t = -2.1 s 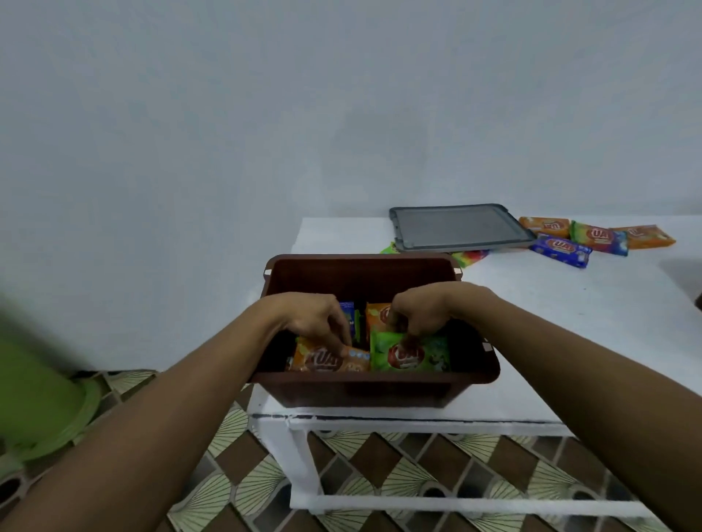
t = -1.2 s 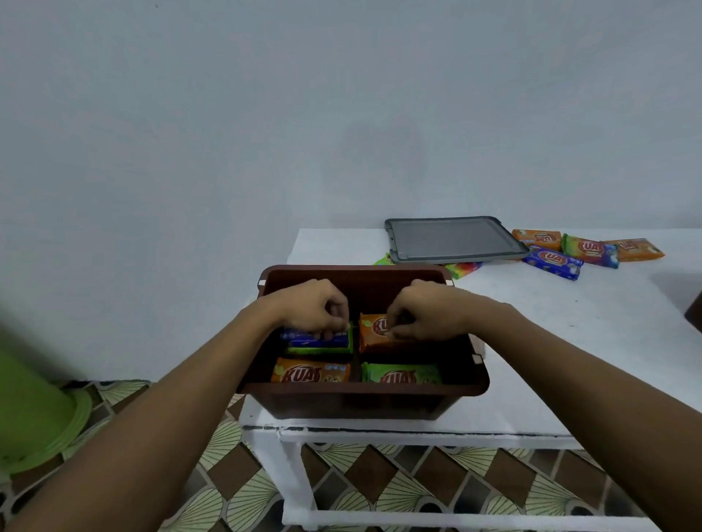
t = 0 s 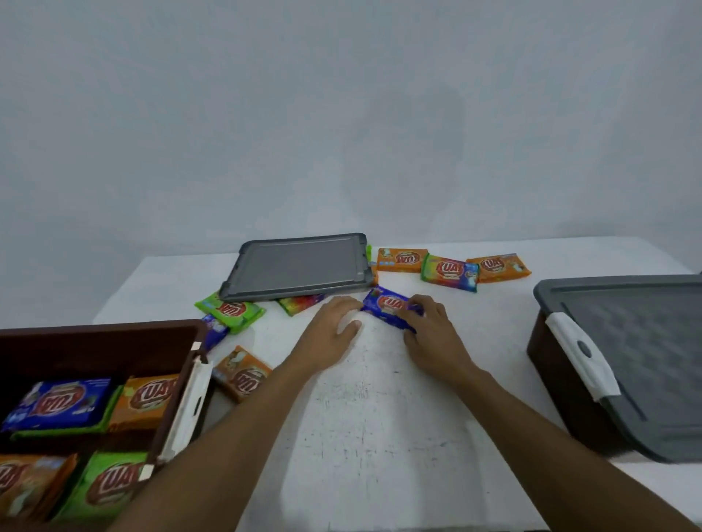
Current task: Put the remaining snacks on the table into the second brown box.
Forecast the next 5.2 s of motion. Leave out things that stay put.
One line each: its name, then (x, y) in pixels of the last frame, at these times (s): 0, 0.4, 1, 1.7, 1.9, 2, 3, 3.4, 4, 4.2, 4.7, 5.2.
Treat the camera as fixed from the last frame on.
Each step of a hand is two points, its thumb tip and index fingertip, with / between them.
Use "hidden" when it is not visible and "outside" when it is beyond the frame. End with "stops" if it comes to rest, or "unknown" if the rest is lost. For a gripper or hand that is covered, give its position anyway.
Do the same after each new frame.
blue snack packet: (392, 306) (380, 325) (367, 331) (247, 309) (152, 331) (101, 354) (82, 398) stops
rainbow snack packet: (450, 272) (450, 270) (428, 321) (348, 325) (266, 328) (218, 329) (154, 388) stops
orange snack packet: (244, 374) (244, 374) (244, 374) (244, 374) (244, 374) (244, 374) hidden hidden (260, 383) (296, 358) (300, 337) (290, 326)
left hand: (357, 319)/(361, 303) (353, 305)/(366, 306) (356, 351)/(356, 315) (244, 302)/(253, 302) (137, 326)/(161, 308) (84, 350)/(109, 335) (57, 417)/(82, 388) (65, 393)/(85, 377) (181, 283)/(198, 291) (205, 271)/(215, 278) (217, 296)/(212, 282) (211, 305)/(208, 302)
right hand: (401, 328)/(399, 305) (426, 290)/(429, 266) (409, 334)/(422, 299) (316, 310)/(319, 292) (225, 315)/(228, 299) (176, 316)/(181, 297) (118, 405)/(135, 373) (124, 358)/(130, 351) (257, 408)/(273, 374) (293, 381)/(309, 357) (291, 352)/(292, 318) (282, 326)/(281, 317)

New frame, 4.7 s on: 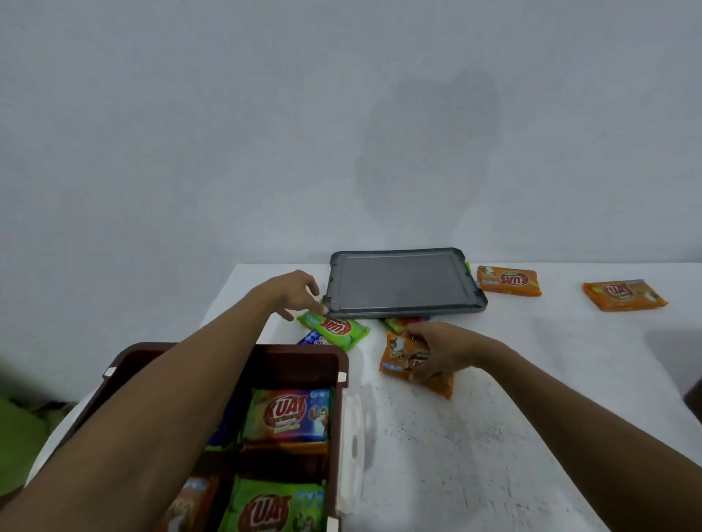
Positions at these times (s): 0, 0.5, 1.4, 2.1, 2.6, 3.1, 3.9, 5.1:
orange snack packet: (417, 364) (413, 353) (334, 368) (266, 496) (274, 501) stops
green snack packet: (333, 327) (327, 319) (218, 321) (170, 482) stops
orange snack packet: (508, 281) (508, 281) (508, 281) (508, 281) (508, 281) (508, 281) (515, 281) (387, 255)
orange snack packet: (623, 294) (623, 294) (623, 294) (623, 294) (623, 294) (623, 294) (611, 295) (480, 289)
left hand: (327, 313)/(315, 297) (318, 322)/(311, 318) (229, 302)/(248, 294) (174, 491)/(204, 462) (200, 444)/(219, 435) (345, 288)/(350, 290) (515, 287)/(515, 263) (375, 242)/(387, 228)
right hand: (407, 380)/(400, 340) (400, 351)/(395, 340) (331, 354)/(341, 336) (275, 485)/(269, 467) (284, 414)/(261, 426) (451, 327)/(431, 329) (573, 312)/(588, 287) (472, 297)/(467, 266)

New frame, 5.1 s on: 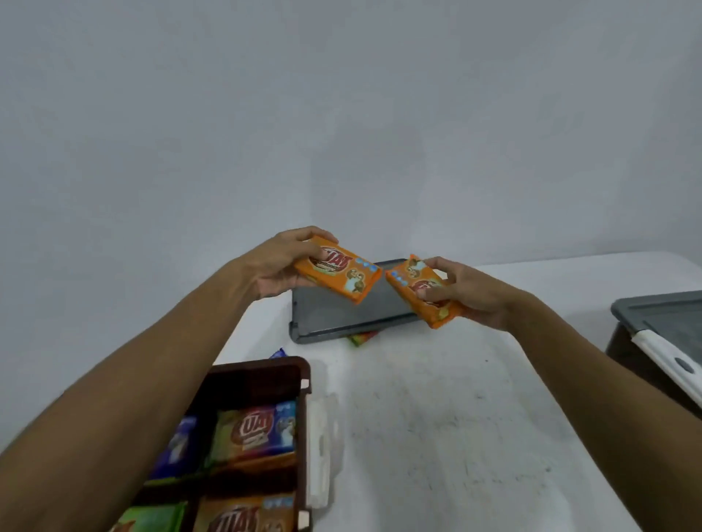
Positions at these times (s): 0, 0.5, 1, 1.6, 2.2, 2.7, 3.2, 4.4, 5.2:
orange snack packet: (339, 269) (161, 445) (142, 498) (149, 454) (155, 440) (166, 437) stops
orange snack packet: (423, 292) (247, 421) (244, 500) (249, 438) (249, 431) (255, 425) stops
orange snack packet: hidden hidden hidden hidden hidden hidden (309, 316) (326, 307) (316, 297)
rainbow snack packet: (363, 337) (363, 337) (363, 337) (363, 337) (363, 337) (363, 337) (363, 337) (363, 337) (377, 308)
gray plastic lid: (356, 307) (356, 307) (356, 307) (356, 307) (356, 307) (356, 307) (396, 304) (480, 327) (503, 340)
left hand: (326, 257)/(336, 243) (142, 433)/(165, 425) (134, 481)/(149, 478) (145, 445)/(155, 440) (151, 455)/(149, 431) (215, 352)/(211, 355) (303, 287)/(303, 302) (329, 295)/(331, 297) (314, 282)/(322, 296)
right hand: (415, 298)/(410, 272) (239, 417)/(223, 390) (235, 488)/(212, 469) (241, 428)/(220, 415) (229, 447)/(233, 414) (292, 326)/(286, 325) (382, 319)/(382, 300) (391, 337)/(399, 304) (374, 322)/(370, 307)

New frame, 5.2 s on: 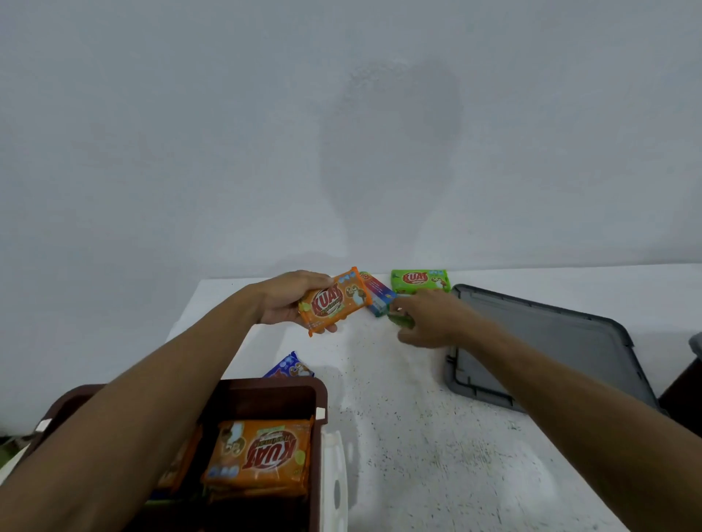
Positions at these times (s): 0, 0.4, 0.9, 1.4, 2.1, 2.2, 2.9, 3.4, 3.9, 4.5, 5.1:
orange snack packet: (335, 299) (297, 289) (148, 391) outside outside stops
rainbow snack packet: (401, 314) (388, 296) (281, 387) outside outside stops
rainbow snack packet: (376, 293) (376, 293) (376, 293) (376, 293) (376, 293) (376, 293) (380, 299) (372, 306) (329, 269) (172, 391) (140, 458)
orange snack packet: (428, 309) (428, 309) (428, 309) (428, 309) (431, 307) (431, 307) (434, 306) (429, 311) (399, 275) (288, 375) (251, 438)
left hand: (334, 282)/(342, 298) (303, 275)/(307, 285) (170, 373)/(180, 359) outside (250, 351)/(258, 357) (287, 320)/(286, 327) (376, 301)/(385, 284) (368, 313)/(377, 290) (334, 246)/(345, 268) (181, 377)/(205, 369) (152, 446)/(182, 410)
right hand: (398, 331)/(394, 312) (390, 283)/(398, 277) (267, 381)/(285, 373) outside (322, 351)/(314, 358) (359, 331)/(355, 332) (425, 308)/(426, 291) (419, 313)/(416, 292) (392, 253)/(394, 254) (255, 379)/(251, 356) (226, 446)/(227, 405)

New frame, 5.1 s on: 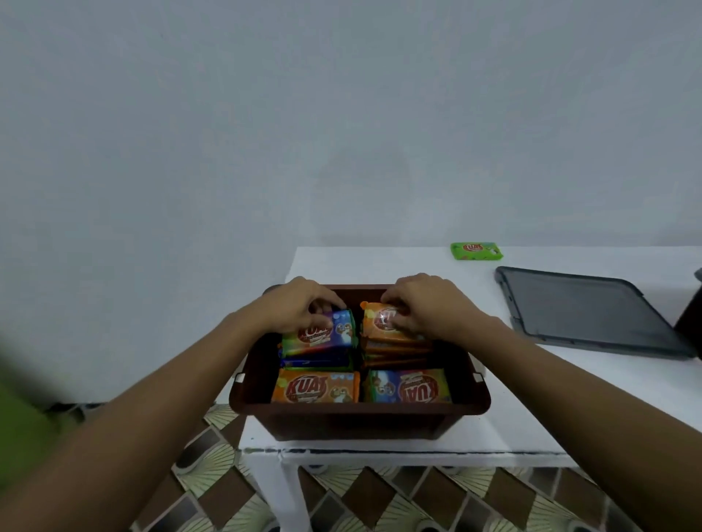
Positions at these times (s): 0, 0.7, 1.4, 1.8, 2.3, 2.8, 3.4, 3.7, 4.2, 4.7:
blue snack packet: (398, 296) (398, 296) (398, 296) (398, 296) (395, 281) (394, 262) (344, 280) (321, 376) (305, 385) (402, 343)
green snack packet: (476, 250) (476, 250) (476, 250) (476, 250) (469, 254) (455, 251) (432, 277) (418, 378) (415, 377) (433, 360)
left hand: (332, 322)/(345, 304) (333, 336)/(338, 315) (417, 256)/(416, 252) (392, 294)/(393, 279) (403, 281)/(383, 273) (402, 266)/(403, 260) (365, 268)/(369, 263) (344, 370)/(346, 352) (327, 381)/(338, 368) (323, 329)/(323, 325)
right hand: (387, 319)/(380, 299) (389, 325)/(389, 313) (480, 255)/(473, 253) (475, 252)/(471, 251) (467, 260)/(456, 244) (446, 242)/(451, 232) (419, 258)/(414, 262) (396, 366)/(386, 366) (392, 367)/(380, 362) (404, 344)/(418, 351)

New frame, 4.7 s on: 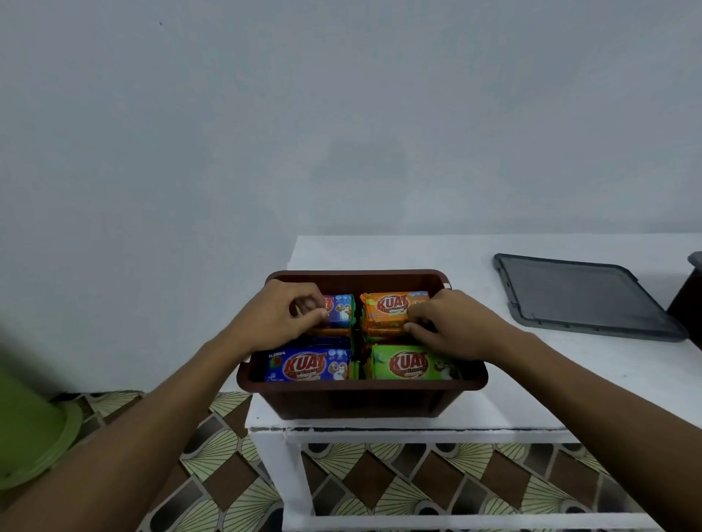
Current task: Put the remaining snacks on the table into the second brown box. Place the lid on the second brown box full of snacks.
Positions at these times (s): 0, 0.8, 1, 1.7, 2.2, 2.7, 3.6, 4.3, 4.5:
gray plastic lid: (584, 296) (584, 296) (584, 296) (560, 285) (521, 199) (435, 248) (433, 293) stops
brown plastic box: (361, 343) (436, 313) (433, 319) stops
left hand: (325, 312)/(324, 308) (454, 272)/(446, 267) (536, 245)/(525, 249) (554, 232)/(506, 239) (435, 136)/(441, 154) (339, 201)/(360, 227) (367, 274)/(358, 272) (359, 262)/(362, 280) (364, 269)/(362, 291)
right hand: (403, 325)/(417, 332) (537, 274)/(532, 261) (592, 289)/(587, 278) (598, 256)/(617, 250) (642, 171)/(605, 183) (520, 236)/(512, 219) (506, 281)/(497, 288) (533, 260)/(523, 263) (516, 268)/(510, 266)

